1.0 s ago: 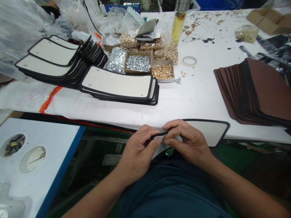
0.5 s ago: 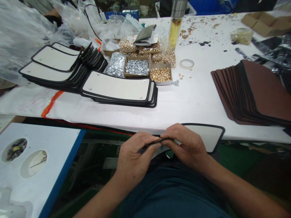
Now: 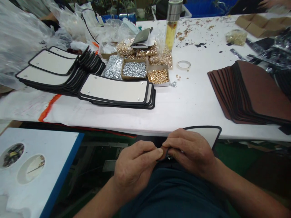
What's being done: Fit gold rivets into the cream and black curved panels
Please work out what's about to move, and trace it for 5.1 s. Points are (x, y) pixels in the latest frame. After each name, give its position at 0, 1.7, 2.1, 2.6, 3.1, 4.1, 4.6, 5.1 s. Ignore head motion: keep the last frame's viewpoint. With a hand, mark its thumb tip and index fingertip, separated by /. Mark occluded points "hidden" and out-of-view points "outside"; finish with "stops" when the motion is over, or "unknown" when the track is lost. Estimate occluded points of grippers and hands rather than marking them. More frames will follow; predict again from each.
small metal rivet: hidden (165, 157) (164, 157) (165, 155) (164, 153) (169, 158) stops
left hand: (156, 156)/(164, 154) (163, 159)/(167, 155) (163, 157)/(165, 157) (163, 156)/(164, 156) (162, 156)/(166, 153) (160, 167)/(166, 165) (167, 169)/(171, 173) (164, 169)/(170, 167)
right hand: (167, 147)/(164, 147) (168, 154)/(165, 158) (166, 156)/(168, 158) (166, 156)/(169, 157) (164, 155)/(168, 156) (173, 159)/(170, 158) (183, 163)/(177, 160) (177, 159)/(172, 158)

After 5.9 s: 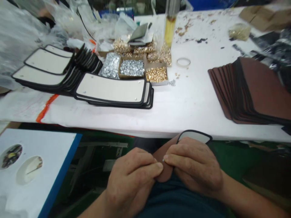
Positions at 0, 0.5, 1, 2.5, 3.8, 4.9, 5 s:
small metal rivet: (163, 160) (163, 124) (162, 102) hidden (168, 134) hidden hidden
left hand: (153, 169)/(164, 172) (147, 134)/(147, 130) (135, 112)/(136, 111) (135, 133)/(139, 132) (141, 154)/(150, 154) (141, 136)/(144, 134) (142, 136)/(144, 134)
right hand: (172, 161)/(166, 162) (170, 108)/(175, 114) (172, 80)/(174, 82) unknown

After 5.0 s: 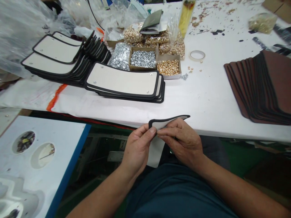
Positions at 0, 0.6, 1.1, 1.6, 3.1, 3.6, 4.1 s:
small metal rivet: hidden hidden hidden hidden hidden (198, 93) (237, 114)
small metal rivet: hidden (161, 133) (164, 134) hidden hidden (211, 113) (220, 133)
left hand: (158, 129)/(160, 127) (158, 131)/(162, 125) (161, 134)/(165, 129) (161, 140)/(166, 135) unknown
right hand: (161, 135)/(157, 134) (162, 134)/(161, 135) (167, 130)/(172, 122) (169, 135)/(166, 135) (181, 77)/(183, 74) (199, 74)/(197, 73) (172, 126)/(163, 118)

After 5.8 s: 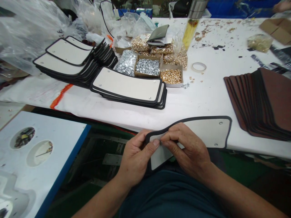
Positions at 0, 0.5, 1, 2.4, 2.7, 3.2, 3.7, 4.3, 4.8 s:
small metal rivet: hidden (161, 144) (162, 142) hidden hidden hidden (169, 160) (171, 159) (172, 159)
left hand: (159, 142)/(160, 138) (162, 143)/(164, 140) (160, 143)/(162, 142) (164, 161)/(171, 162) (165, 168)/(169, 169) (160, 162)/(168, 159) (161, 168)/(167, 165) (160, 171)/(168, 172) (163, 168)/(173, 169)
right hand: (164, 140)/(162, 144) (165, 140)/(162, 145) (166, 141)/(165, 146) (179, 157)/(175, 152) (182, 162)/(174, 155) (178, 161)/(174, 156) (175, 165)/(175, 164) (175, 167)/(168, 162) (179, 166)/(173, 163)

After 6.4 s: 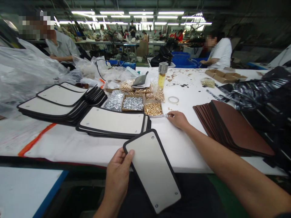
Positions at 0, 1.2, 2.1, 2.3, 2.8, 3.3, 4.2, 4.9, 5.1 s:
small metal rivet: (176, 193) outside outside outside outside outside outside stops
small metal rivet: (156, 206) outside outside outside hidden hidden hidden hidden hidden
small metal rivet: (153, 137) (155, 144) (123, 147) (130, 152) (154, 169) (155, 170) hidden hidden hidden
small metal rivet: hidden hidden hidden (154, 171) hidden hidden hidden (139, 193) (139, 193)
left hand: (134, 149)/(132, 146) (134, 148)/(133, 145) (97, 163)/(92, 158) (127, 178)/(129, 173) (136, 203)/(134, 209) (135, 210)/(143, 209) (135, 190)/(139, 183) (137, 190)/(141, 179) (138, 191)/(141, 179)
right hand: (167, 116)/(168, 114) (161, 146)/(163, 145) (160, 153)/(159, 152) (155, 173)/(152, 162) (157, 203)/(149, 199) (159, 207)/(152, 205) (142, 194)/(141, 196) (141, 192)/(140, 193) (141, 190)/(141, 193)

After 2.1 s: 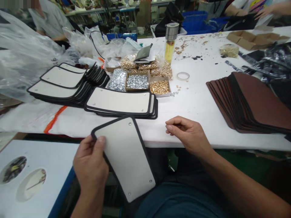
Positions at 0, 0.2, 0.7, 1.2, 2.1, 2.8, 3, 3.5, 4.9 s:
small metal rivet: (151, 181) (151, 184) (152, 191) (150, 190) (148, 186) (148, 186) (148, 186) (148, 187) hidden
small metal rivet: (130, 124) (137, 128) (161, 142) (163, 143) hidden hidden hidden hidden (161, 140)
small metal rivet: hidden (162, 143) hidden hidden hidden (147, 160) (147, 160) (149, 159) (155, 171)
left hand: (107, 136)/(101, 133) (136, 149)/(137, 144) (146, 168)/(144, 172) (145, 173)/(152, 172) (143, 158)/(147, 153) (145, 158)/(149, 150) (146, 159)/(149, 150) (147, 158)/(150, 149) (151, 180)/(154, 178)
right hand: (167, 128)/(166, 127) (163, 145)/(159, 134) (164, 169)/(157, 165) (166, 172)/(160, 170) (150, 161)/(150, 163) (149, 160)/(148, 160) (150, 158)/(149, 161) (150, 157)/(151, 156) (163, 169)/(159, 173)

